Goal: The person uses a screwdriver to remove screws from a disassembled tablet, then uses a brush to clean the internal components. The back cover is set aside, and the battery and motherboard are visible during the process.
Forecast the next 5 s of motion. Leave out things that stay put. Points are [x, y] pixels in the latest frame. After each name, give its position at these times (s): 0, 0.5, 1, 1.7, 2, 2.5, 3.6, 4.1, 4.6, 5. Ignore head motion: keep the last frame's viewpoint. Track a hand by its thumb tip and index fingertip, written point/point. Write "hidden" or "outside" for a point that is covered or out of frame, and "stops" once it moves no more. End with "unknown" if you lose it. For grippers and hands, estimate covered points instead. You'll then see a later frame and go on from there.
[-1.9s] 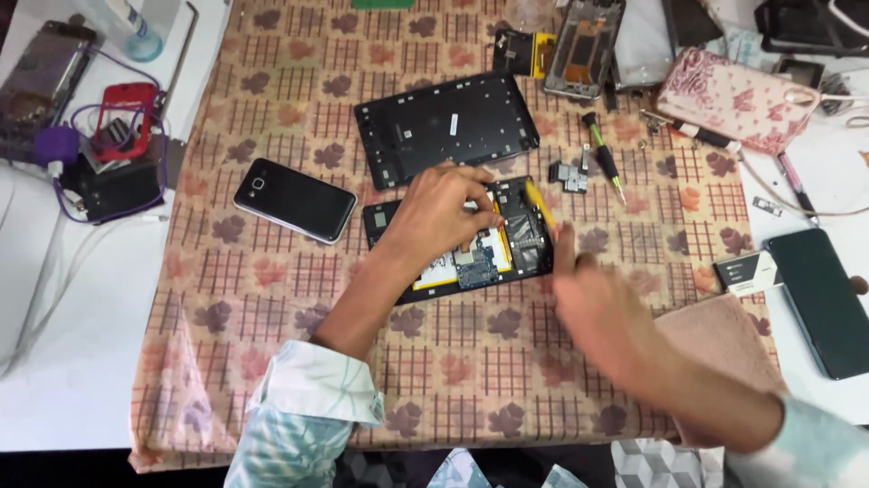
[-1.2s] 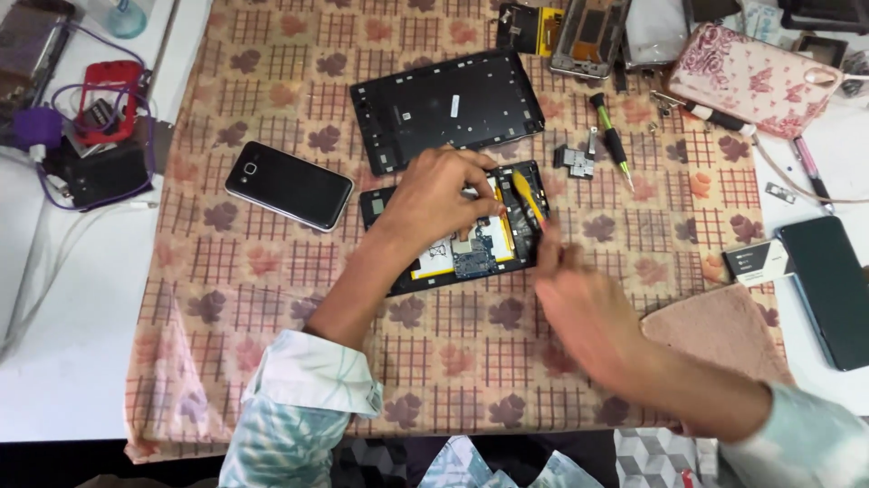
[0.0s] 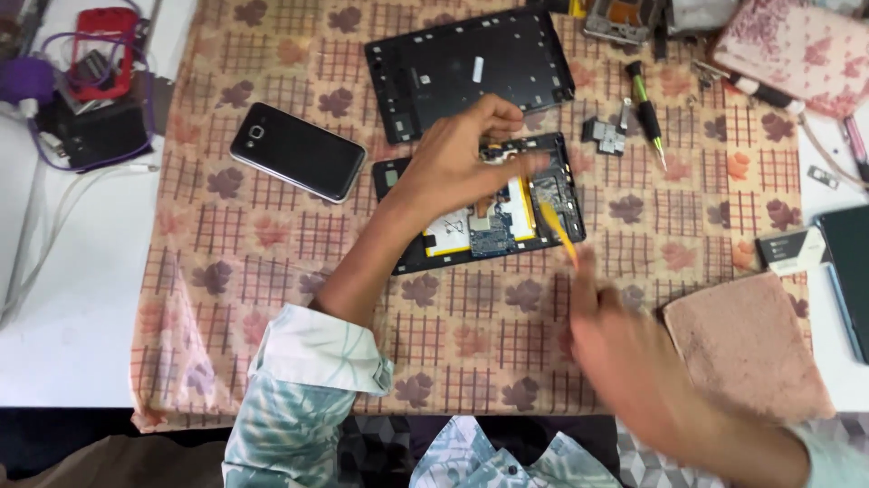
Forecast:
yellow toothbrush: [561, 232] [567, 211] [561, 238] [582, 179] [582, 176] [554, 144] [574, 157] [569, 145] [545, 156] [553, 218]
left hand: [533, 165]/[509, 126] [520, 186]/[522, 122] [521, 186]/[523, 119] [522, 184]/[524, 115] [522, 183]/[524, 118] [522, 182]/[527, 118] [516, 185]/[518, 109] [520, 183]/[515, 91] stops
right hand: [581, 334]/[592, 258] [582, 333]/[597, 252] [576, 325]/[597, 250] [618, 281]/[615, 232] [620, 261]/[617, 196] [579, 248]/[592, 166] [601, 242]/[614, 185] [605, 241]/[598, 177] [597, 223]/[582, 160] [584, 314]/[582, 235]

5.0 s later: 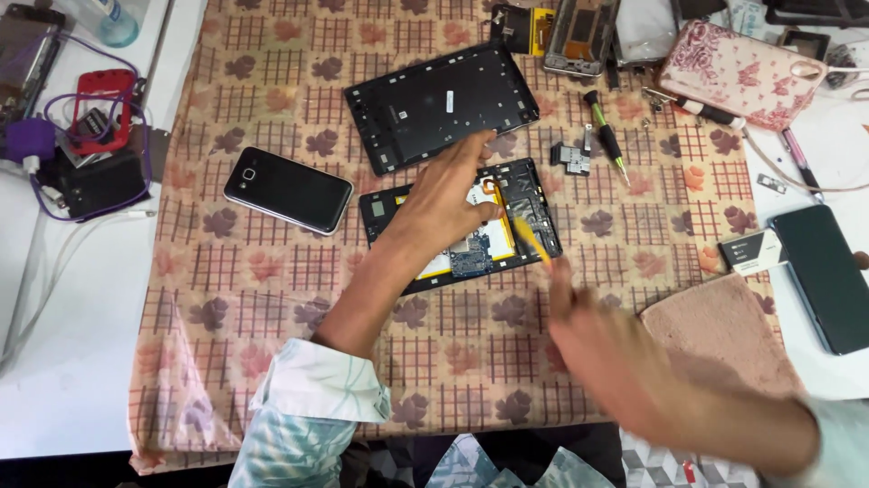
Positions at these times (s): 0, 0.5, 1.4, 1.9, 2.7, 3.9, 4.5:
yellow toothbrush: [535, 244] [532, 229] [548, 279] [521, 213] [631, 202] stops
blue circuit board: [468, 252] [468, 252] [468, 252] [468, 252] [545, 228] [549, 191] [551, 192]
left hand: [499, 216]/[488, 132] [501, 213]/[491, 135] [498, 212]/[492, 139] [495, 213]/[493, 150] [510, 177]/[500, 148] [508, 200]/[499, 165] [507, 202]/[498, 169]
right hand: [573, 334]/[563, 258] [576, 294]/[563, 238] [596, 359]/[581, 290] [560, 318]/[550, 232] [549, 244]/[554, 163] [540, 214]/[539, 193] [546, 204]/[539, 187]

